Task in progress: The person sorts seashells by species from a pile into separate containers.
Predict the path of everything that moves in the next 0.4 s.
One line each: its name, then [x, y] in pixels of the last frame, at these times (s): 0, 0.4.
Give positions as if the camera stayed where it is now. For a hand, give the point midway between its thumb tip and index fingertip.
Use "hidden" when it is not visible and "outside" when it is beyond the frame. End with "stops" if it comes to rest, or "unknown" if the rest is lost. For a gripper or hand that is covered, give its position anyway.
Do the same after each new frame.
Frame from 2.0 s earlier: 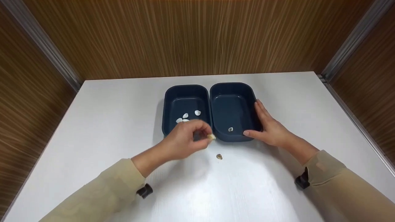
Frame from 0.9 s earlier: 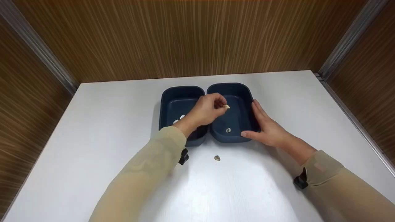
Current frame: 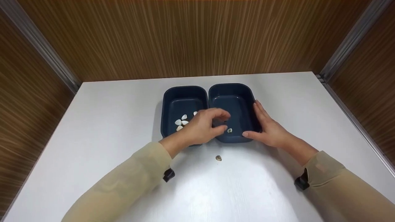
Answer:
left hand: [232, 121] [233, 145]

